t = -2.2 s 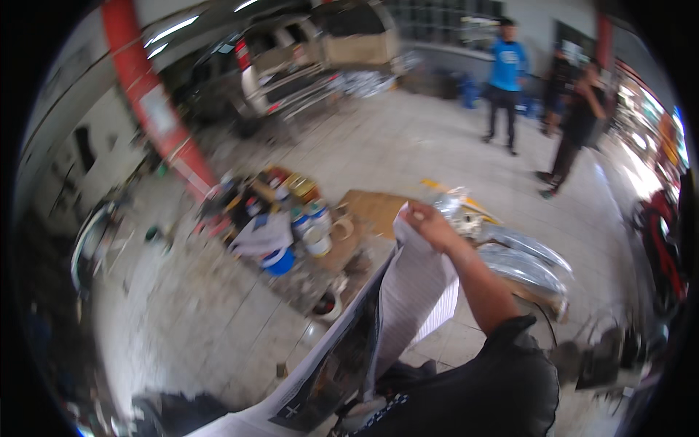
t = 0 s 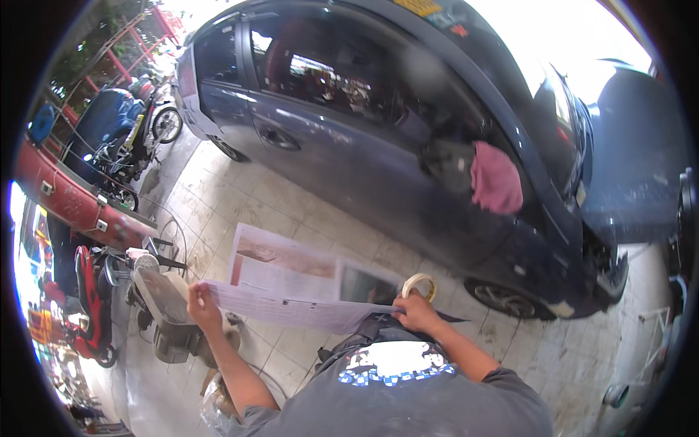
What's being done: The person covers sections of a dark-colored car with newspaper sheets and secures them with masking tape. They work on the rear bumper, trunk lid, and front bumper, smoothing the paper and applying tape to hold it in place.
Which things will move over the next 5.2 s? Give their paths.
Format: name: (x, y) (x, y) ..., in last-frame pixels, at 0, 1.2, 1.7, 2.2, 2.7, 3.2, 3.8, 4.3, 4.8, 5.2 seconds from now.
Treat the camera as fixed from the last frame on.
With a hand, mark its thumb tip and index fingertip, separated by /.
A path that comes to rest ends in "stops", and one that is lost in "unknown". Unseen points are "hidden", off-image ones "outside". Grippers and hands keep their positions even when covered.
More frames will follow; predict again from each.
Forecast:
newspaper sheet: (297, 297) (371, 179) (372, 184) (367, 189) (361, 226) (362, 225) (327, 128) (323, 115) (330, 124) (320, 110)
roll of masking tape: (418, 288) (378, 244) (371, 203) (375, 189) hidden hidden (388, 218) (386, 209) (383, 201) (381, 194)
left hand: (205, 284)/(205, 286) (399, 145)/(405, 146) (386, 148)/(394, 150) (371, 116)/(384, 118) (373, 185)/(385, 184) (383, 179)/(390, 173) (369, 93)/(366, 90) (361, 52)/(357, 49) (363, 84)/(368, 71) (359, 141)/(373, 109)
right hand: (394, 316)/(397, 310) (361, 217)/(364, 220) (352, 186)/(365, 175) (362, 169)/(389, 160) (365, 176)/(399, 187) (368, 176)/(399, 182) (376, 210)/(389, 207) (381, 180)/(381, 187) (379, 174)/(380, 181) (368, 185)/(380, 184)

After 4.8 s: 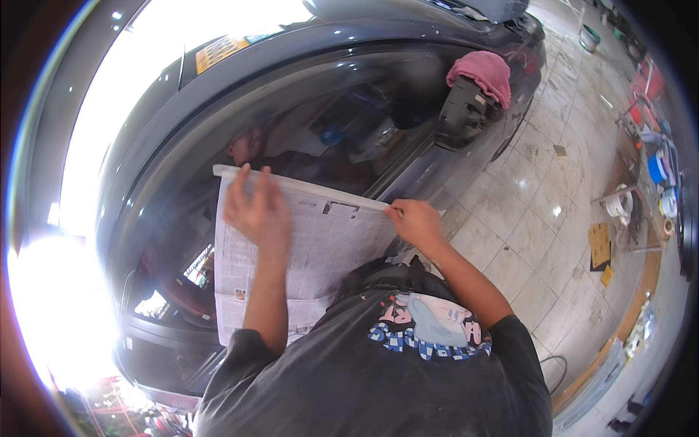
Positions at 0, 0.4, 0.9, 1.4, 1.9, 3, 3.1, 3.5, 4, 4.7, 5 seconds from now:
newspaper sheet: (308, 249) (280, 256) (333, 253) (357, 240) (363, 235) (409, 228) (404, 225) (411, 260) (461, 272) (428, 317) (437, 341)
roll of masking tape: (418, 215) (410, 215) (474, 232) (464, 221) (453, 218) (461, 230) (462, 237) (476, 263) (494, 301) (471, 329) (496, 346)
left hand: (272, 184)/(257, 169) (337, 221)/(306, 186) (337, 224)/(320, 186) (364, 236)/(359, 196) (347, 236)/(343, 195) (431, 243)/(442, 224) (448, 248)/(459, 233) (455, 257)/(452, 253) (460, 270)/(466, 263) (420, 280)/(429, 270) (428, 293)/(430, 282)
right hand: (388, 209)/(393, 211) (396, 227)/(397, 212) (464, 236)/(463, 230) (452, 227)/(453, 213) (445, 227)/(450, 213) (447, 230)/(448, 225) (450, 237)/(449, 232) (450, 262)/(448, 262) (473, 288)/(487, 276) (452, 318)/(454, 319) (486, 369)/(488, 366)

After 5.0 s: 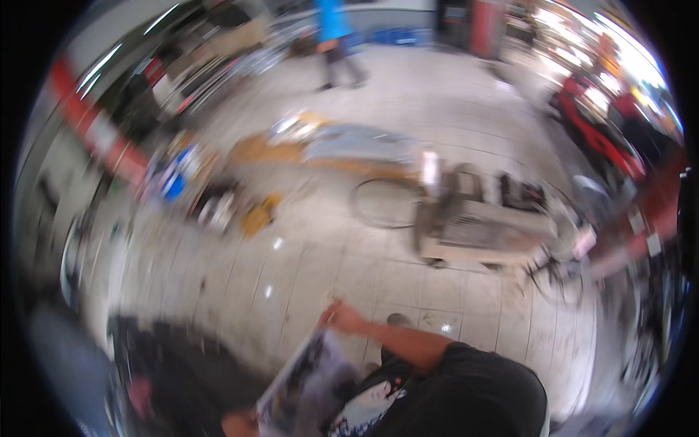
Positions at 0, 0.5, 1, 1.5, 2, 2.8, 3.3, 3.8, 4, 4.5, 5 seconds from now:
newspaper sheet: (306, 388) (325, 319) (293, 303) (215, 295) (182, 297) (151, 304) (159, 320) (165, 330) stops
roll of masking tape: (313, 321) (329, 269) (343, 226) (241, 253) (198, 266) (148, 285) (157, 310) (162, 319) stops
left hand: (259, 413)/(254, 413) (294, 366)/(294, 364) (261, 349)/(263, 349) (203, 322)/(205, 324) (179, 304)/(176, 304) (163, 307)/(164, 305) (168, 336)/(168, 334) (169, 344)/(166, 342) (168, 345)/(165, 343) (165, 342)/(162, 339) (164, 338)/(164, 337)
right hand: (327, 323)/(324, 322) (378, 211)/(381, 202) (324, 210)/(342, 205) (225, 250)/(234, 257) (189, 270)/(192, 271) (141, 285)/(145, 288) (148, 311)/(153, 315) (150, 317)/(155, 323) (151, 319)/(153, 326) (146, 310)/(157, 325) (148, 316)/(152, 319)

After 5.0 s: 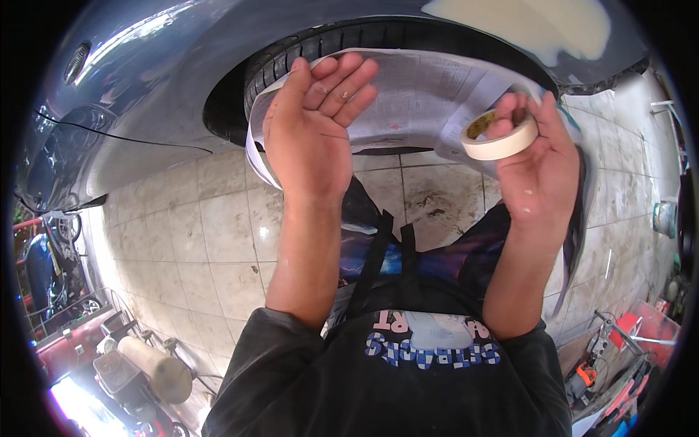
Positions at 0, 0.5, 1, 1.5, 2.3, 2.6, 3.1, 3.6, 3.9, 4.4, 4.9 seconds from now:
newspaper sheet: (410, 104) (440, 122) (498, 175) (489, 167) (432, 139) (442, 151) (442, 137) (431, 125) (430, 123) (421, 120) (429, 122)
roll of masking tape: (499, 133) (477, 161) (445, 166) (448, 172) (498, 167) (517, 159) (511, 133) (499, 103) (499, 99) stops
left hand: (295, 62)/(337, 60) (254, 72)/(274, 53) (261, 48)/(277, 39) (275, 60)/(288, 48) (342, 145)/(394, 153) (285, 101)/(323, 106) (278, 52)/(323, 57) (256, 53)/(310, 51) (245, 54)/(304, 43) (221, 77)/(281, 48) (223, 91)/(294, 42)
right hand: (552, 97)/(522, 96) (518, 121)/(487, 115) (476, 123)/(443, 120) (482, 131)/(456, 127) (543, 135)/(517, 127) (568, 128)/(538, 123) (544, 102)/(528, 95) (539, 79)/(514, 63) (539, 74)/(513, 55) stops

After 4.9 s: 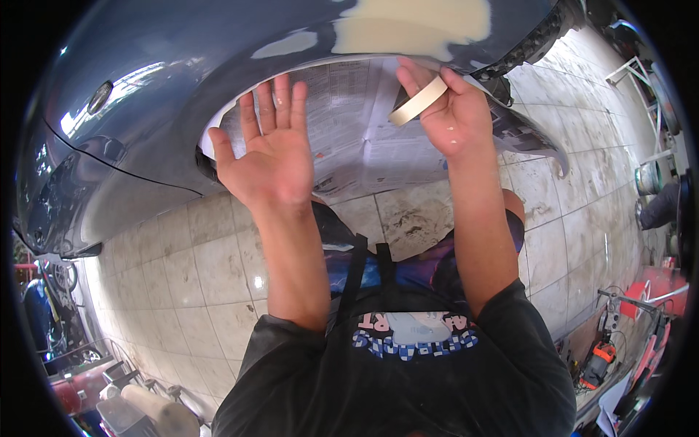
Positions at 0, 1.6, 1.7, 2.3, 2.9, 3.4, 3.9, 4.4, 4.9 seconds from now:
newspaper sheet: (360, 131) (396, 164) (397, 163) (419, 151) (412, 150) (422, 145) (424, 147) (436, 138) (447, 129)
roll of masking tape: (418, 101) (430, 113) (430, 113) (478, 133) (540, 151) (512, 115) (515, 110) (558, 183) (595, 107)
left hand: (207, 129)/(253, 89) (339, 70)/(365, 62) (346, 69)/(374, 62) (402, 66)/(417, 65) (403, 68)/(413, 65) (417, 75)/(423, 63) (443, 78)/(433, 62) (449, 81)/(435, 64) (465, 101)/(446, 79)
right hand: (449, 69)/(423, 58) (477, 84)/(440, 70) (480, 85)/(441, 69) (518, 105)/(496, 100) (482, 115)/(499, 103) (458, 86)/(467, 89) (462, 85)/(471, 91) (509, 164)/(522, 148) (554, 97)/(556, 93)

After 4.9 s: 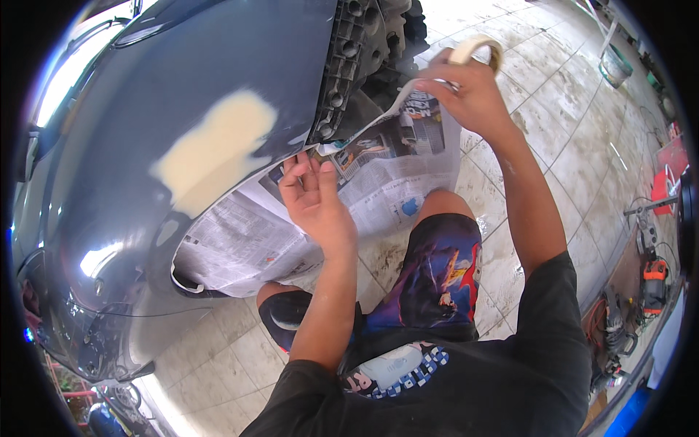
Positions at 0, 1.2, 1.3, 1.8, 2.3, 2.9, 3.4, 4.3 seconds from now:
newspaper sheet: (339, 191) (315, 192) (314, 191) (305, 205) (293, 217) (298, 212) (263, 228) (258, 252)
roll of masking tape: (475, 57) (373, 17) (364, 15) outside (407, 14) (412, 28) (427, 109) (231, 243)
left hand: (325, 167)/(299, 158) (319, 149)/(317, 151) (320, 148)/(309, 150) (320, 151)/(309, 142) (331, 151)/(297, 150) (325, 140)/(329, 147) (307, 236)/(288, 216) (191, 283)/(189, 291)
right hand: (421, 85)/(424, 79) (348, 34)/(361, 23) (345, 33)/(362, 18) (352, 12)/(381, 1) (352, 22)/(366, 20) (339, 89)/(348, 11) (398, 118)/(409, 57) (205, 263)/(194, 261)

